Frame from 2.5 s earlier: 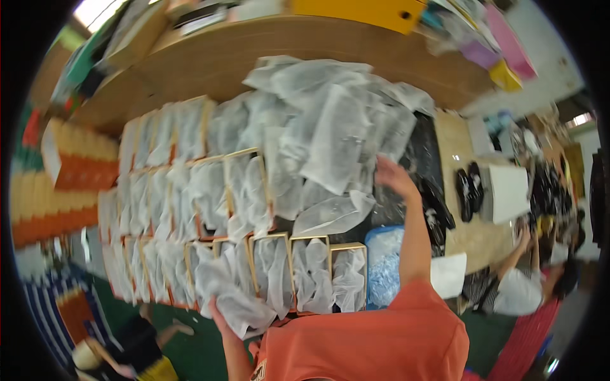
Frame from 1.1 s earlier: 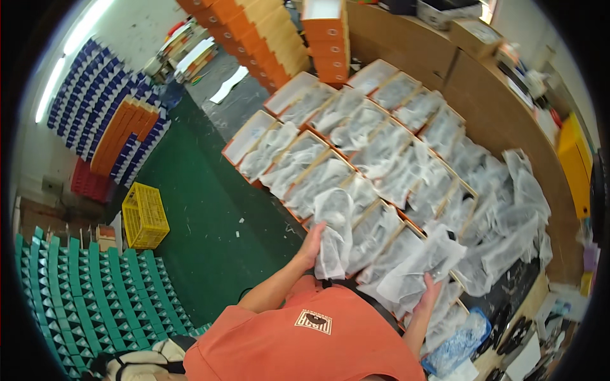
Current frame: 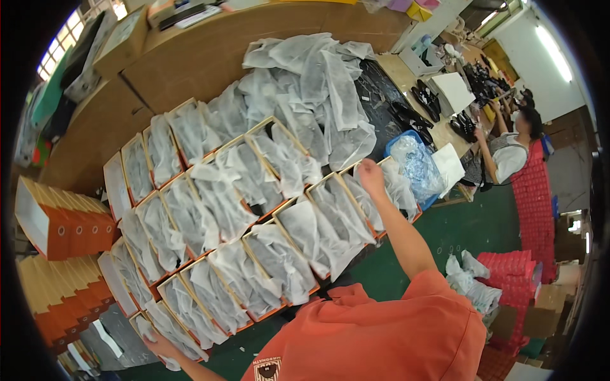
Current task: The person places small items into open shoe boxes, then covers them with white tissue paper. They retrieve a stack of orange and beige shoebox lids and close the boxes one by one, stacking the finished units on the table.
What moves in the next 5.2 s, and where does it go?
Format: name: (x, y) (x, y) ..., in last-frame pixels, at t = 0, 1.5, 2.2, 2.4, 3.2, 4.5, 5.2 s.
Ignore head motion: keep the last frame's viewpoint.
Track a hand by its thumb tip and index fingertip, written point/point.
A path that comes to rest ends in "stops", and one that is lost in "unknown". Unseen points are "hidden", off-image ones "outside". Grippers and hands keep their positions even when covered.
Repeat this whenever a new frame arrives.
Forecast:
shoe in white wrapping: hidden (309, 149) (199, 279) (174, 273) (118, 182) hidden (116, 187)
shoe in white wrapping: hidden (359, 132) (308, 133) (240, 155) hidden hidden hidden
shoe in white wrapping: hidden hidden hidden hidden hidden (291, 202) (296, 232)
shoe in white wrapping: hidden hidden hidden hidden hidden (352, 60) (355, 140)
left hand: (152, 330)/(146, 334) (268, 175)/(269, 153) (197, 280)/(211, 266) (172, 276)/(187, 266) (131, 200)/(124, 195) (282, 209)/(267, 210) (287, 245)/(284, 239)
right hand: (354, 167)/(359, 161) (363, 139)/(357, 137) (346, 154)/(321, 155) (259, 165)/(248, 160) (195, 229)/(185, 216) (341, 81)/(345, 70) (368, 146)/(353, 147)

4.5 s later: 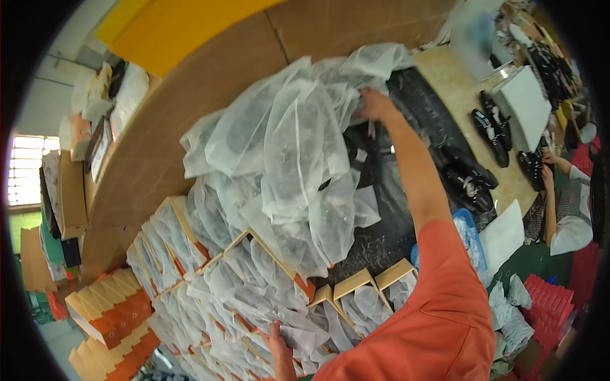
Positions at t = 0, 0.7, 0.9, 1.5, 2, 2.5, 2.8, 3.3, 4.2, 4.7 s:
shoe in white wrapping: (281, 322) (290, 338) (262, 351) (161, 334) stops
shoe in white wrapping: (372, 71) (360, 258) (298, 294) hidden hidden hidden hidden hidden hidden hidden
left hand: (276, 320)/(265, 313) (280, 351)/(285, 334) (252, 362)/(260, 347) (162, 338)/(159, 335) (188, 336)/(176, 332) (263, 369)/(252, 363) (271, 369)/(261, 364) (268, 362)/(246, 359) (272, 360)/(244, 354) (263, 376)/(244, 373)
right hand: (358, 113)/(364, 90) (376, 270)/(358, 260) (314, 307)/(305, 299) (169, 367)/(160, 350) (324, 330)/(332, 321) (324, 336)/(334, 322) (323, 339)/(332, 327) (392, 305)/(413, 290) (383, 305)/(400, 288) (379, 305)/(389, 297)

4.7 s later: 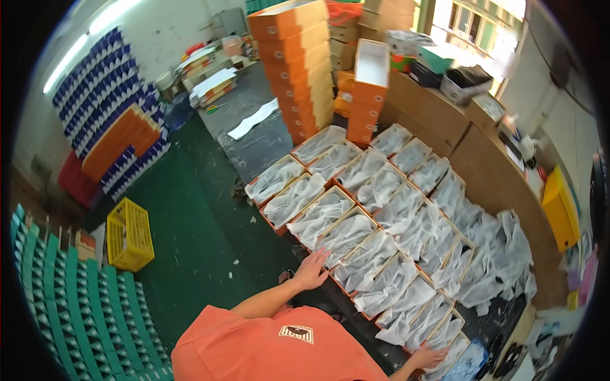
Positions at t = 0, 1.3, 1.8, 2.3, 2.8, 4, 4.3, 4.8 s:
stack of orange and beige lids: (129, 116) (129, 116) (129, 116) (129, 116) (129, 116) (129, 116) (129, 116) (100, 152)
left hand: (327, 271)/(329, 250) (133, 92)/(139, 109) (86, 153)/(105, 149) (151, 187)/(148, 176) (135, 227)/(134, 228) (102, 181)/(103, 188) (85, 181)/(86, 187) (85, 173)/(88, 175)
right hand: (429, 345)/(449, 344) (295, 153)/(298, 146) (223, 188)/(223, 180) (262, 193)/(263, 183) (198, 176)/(202, 174) (114, 147)/(118, 146) (112, 137)/(115, 139) (111, 139)/(115, 139)

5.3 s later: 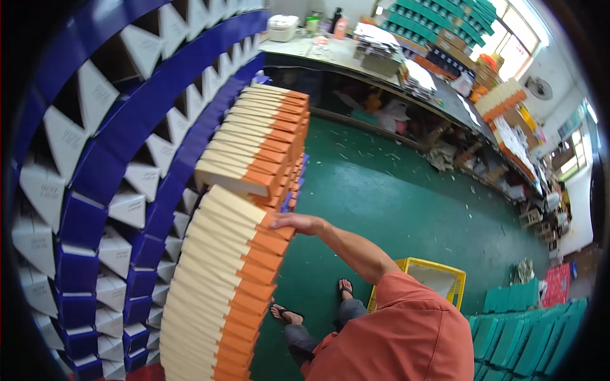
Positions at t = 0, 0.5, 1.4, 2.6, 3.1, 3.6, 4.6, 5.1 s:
stack of orange and beige lids: (224, 291) (348, 218) (490, 157) (491, 84) (504, 97) stops
orange and beige shoebox lid: hidden hidden hidden hidden hidden hidden (522, 158) (502, 148)
orange and beige shoebox lid: hidden hidden hidden hidden hidden hidden (518, 169) (497, 158)
left hand: (205, 375)/(210, 369) (308, 252)/(297, 244) (479, 105)/(474, 108) (515, 84)/(515, 77) (514, 96)/(514, 94) unknown
right hand: (272, 225)/(265, 219) (438, 195)/(410, 178) (508, 234)/(501, 230) (489, 124)/(483, 121) (491, 127)/(486, 129) (520, 127)/(515, 122) (525, 163)/(521, 164) (507, 158)/(508, 152)

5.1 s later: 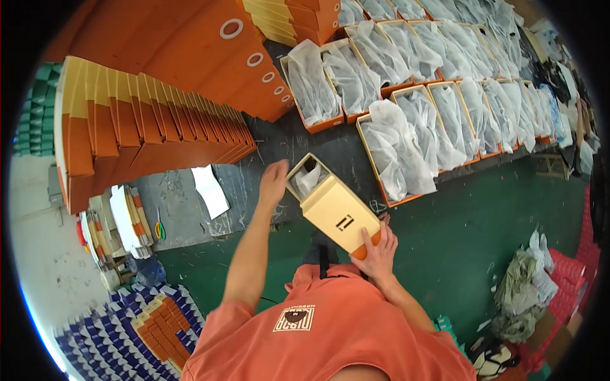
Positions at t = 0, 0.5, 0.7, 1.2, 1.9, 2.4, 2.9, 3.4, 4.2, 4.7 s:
orange and beige shoebox lid: (335, 211) (276, 190) stops
orange and beige shoebox lid: (343, 217) (330, 195) (435, 186) (381, 180) (312, 182) (321, 177) stops
orange and beige shoebox lid: hidden hidden hidden hidden (44, 228) (479, 169) (418, 184) (369, 159) stops
orange and beige shoebox lid: hidden hidden hidden hidden hidden (496, 181) (428, 190) (434, 170) (448, 158) (402, 156)
orange shoebox: (324, 195) (276, 193) stops
orange shoebox: (396, 155) (396, 155) (388, 151) (386, 181) (315, 190) (323, 180) stops
orange shoebox: (426, 129) (426, 129) (426, 129) (426, 129) (426, 129) (426, 129) (418, 163) (369, 161) stops
orange shoebox: (455, 121) (455, 121) (455, 121) (455, 121) (455, 121) (455, 121) (455, 121) (455, 121) (452, 159) (405, 159)
left hand: (284, 166)/(284, 165) (317, 144)/(308, 134) (371, 159)/(357, 140) (356, 134)/(350, 139) unknown
right hand: (351, 251)/(360, 225) (344, 233)/(370, 201) (403, 213)/(440, 194) (375, 204)/(386, 168) (311, 213)/(310, 183) (486, 214)/(474, 182) (421, 228)/(444, 201) (425, 212)/(453, 175) (436, 181)/(452, 146) (412, 163)/(423, 136)

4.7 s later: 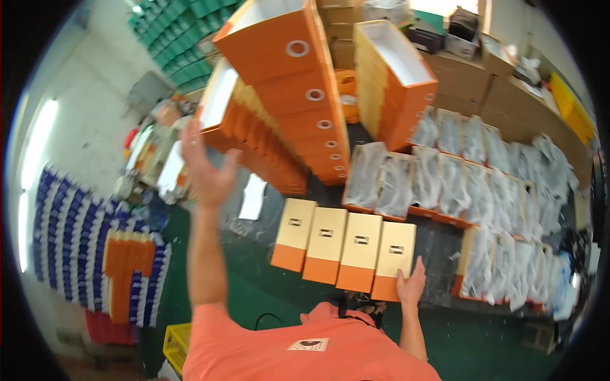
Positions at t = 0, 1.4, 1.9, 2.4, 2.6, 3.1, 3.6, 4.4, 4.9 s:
orange and beige shoebox lid: (394, 261) (415, 259) (415, 259) (415, 259) (415, 259) (415, 259) (409, 259) (284, 241) (285, 236)
orange and beige shoebox lid: hidden (475, 300) (454, 273) (444, 267) (444, 267) (444, 267) (444, 267) (319, 247) (317, 241)
orange and beige shoebox lid: hidden (479, 310) (459, 276) (500, 293) (486, 299) (477, 290) (472, 284) (361, 255) (353, 252)
orange shoebox: (394, 264) (414, 261) (414, 261) (414, 261) (414, 261) (414, 261) (409, 261) (284, 244) (286, 238)
orange shoebox: (477, 264) (457, 280) (455, 277) (443, 270) (443, 270) (443, 270) (443, 270) (320, 250) (318, 244)
orange shoebox: (500, 270) (500, 270) (500, 270) (498, 251) (483, 272) (480, 291) (474, 285) (362, 258) (354, 255)
left hand: (235, 157)/(210, 132) (446, 282)/(458, 261) (458, 244)/(447, 246) (482, 265)/(479, 242) (472, 275)/(463, 258) (489, 255)/(480, 260) (409, 251)/(406, 236) (276, 232)/(273, 232) (178, 149)/(182, 137)
right hand: (398, 270)/(418, 255) (452, 336)/(479, 323) (440, 307)/(462, 286) (473, 315)/(506, 303) (468, 320)/(496, 307) (460, 306)/(483, 289) (476, 286)/(485, 273) (373, 266)/(380, 248) (406, 257)/(408, 247)

